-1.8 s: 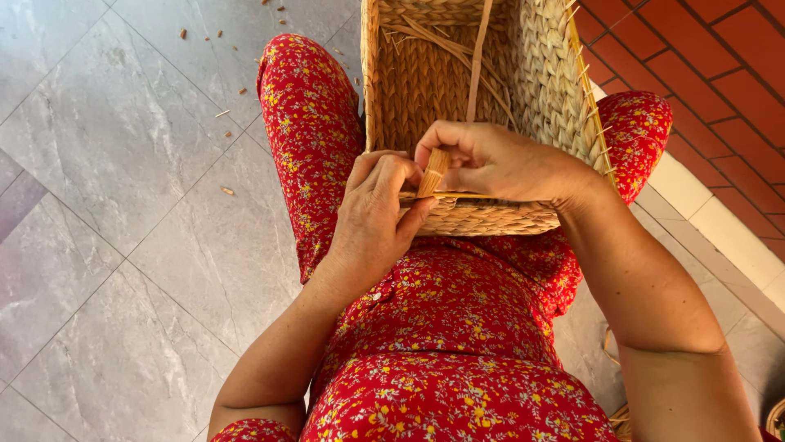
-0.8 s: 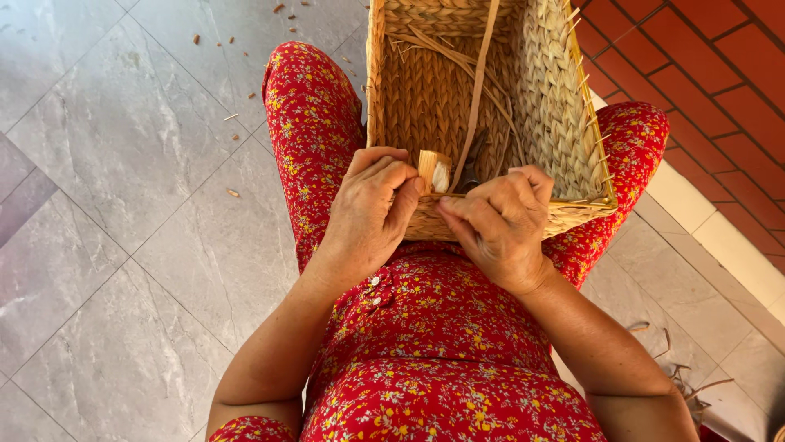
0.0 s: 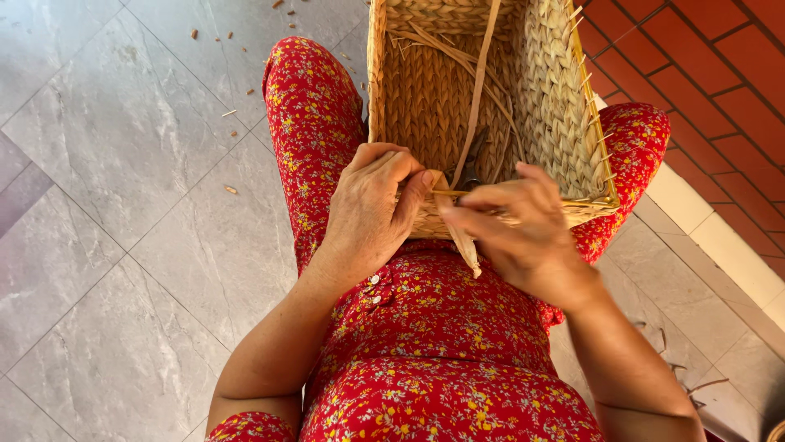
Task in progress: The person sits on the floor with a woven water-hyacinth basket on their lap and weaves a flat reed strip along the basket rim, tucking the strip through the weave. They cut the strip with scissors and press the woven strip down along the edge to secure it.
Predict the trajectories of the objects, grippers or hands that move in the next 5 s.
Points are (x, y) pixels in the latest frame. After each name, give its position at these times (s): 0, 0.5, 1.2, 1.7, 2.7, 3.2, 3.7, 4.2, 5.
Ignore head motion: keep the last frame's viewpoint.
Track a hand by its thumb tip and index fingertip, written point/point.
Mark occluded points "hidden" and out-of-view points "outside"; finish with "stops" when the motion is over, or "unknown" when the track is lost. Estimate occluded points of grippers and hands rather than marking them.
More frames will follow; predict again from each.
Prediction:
flat wide reed strip: (456, 231) (484, 248) (463, 128) (457, 160) (448, 182) (441, 181) (457, 172) (451, 187) (461, 229)
left hand: (431, 177)/(417, 178) (421, 193)/(434, 187) (441, 196)/(430, 183) (433, 201)/(427, 186) (430, 201)/(424, 175) (442, 204)/(430, 178) (449, 191)/(439, 180) (450, 181)/(435, 184) (452, 186)/(430, 182)
right hand: (467, 231)/(450, 217) (481, 274)/(476, 260) (471, 111)/(465, 68) (466, 143)/(456, 134) (450, 185)/(441, 181) (438, 183)/(445, 201) (467, 182)/(462, 156) (454, 206)/(465, 207) (486, 240)/(474, 225)

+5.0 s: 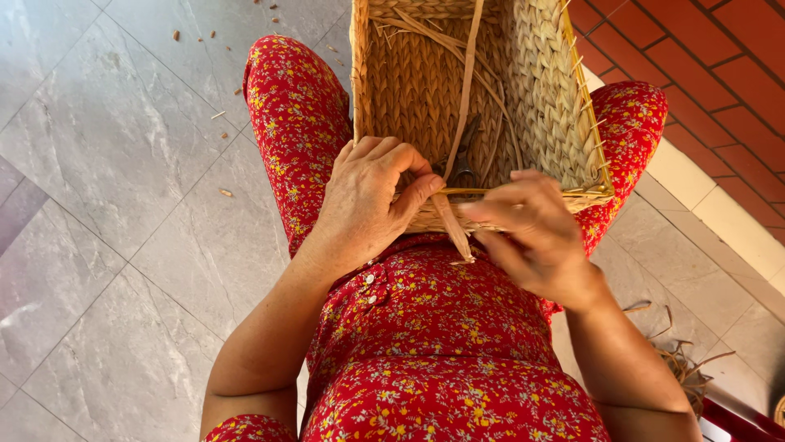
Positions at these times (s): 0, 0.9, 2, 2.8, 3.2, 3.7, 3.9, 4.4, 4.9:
flat wide reed strip: (453, 225) (479, 165) (498, 188) (503, 207) (509, 172) (483, 204) (494, 203) (509, 178) (494, 202)
left hand: (440, 181)/(418, 178) (445, 202)/(454, 181) (455, 207)/(476, 192) (480, 210)/(489, 189) (486, 186)/(477, 165) (476, 202)/(477, 191) (479, 205)/(492, 188) (496, 189)/(481, 185) (482, 197)/(483, 190)
right hand: (478, 234)/(465, 219) (494, 142)/(500, 139) (538, 193)/(513, 193) (525, 212)/(511, 218) (511, 226)/(507, 206) (482, 220)/(484, 204) (507, 216)/(499, 223) (544, 220)/(527, 210) (496, 224)/(512, 200)

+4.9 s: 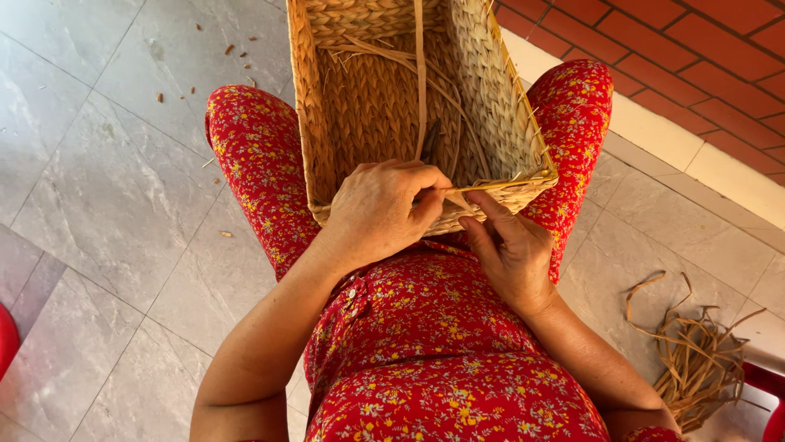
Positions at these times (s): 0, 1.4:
woven rectangular basket: (411, 101) (402, 77)
left hand: (439, 196)/(441, 189) (449, 203)/(459, 192)
right hand: (466, 220)/(476, 193) (439, 71)/(420, 65)

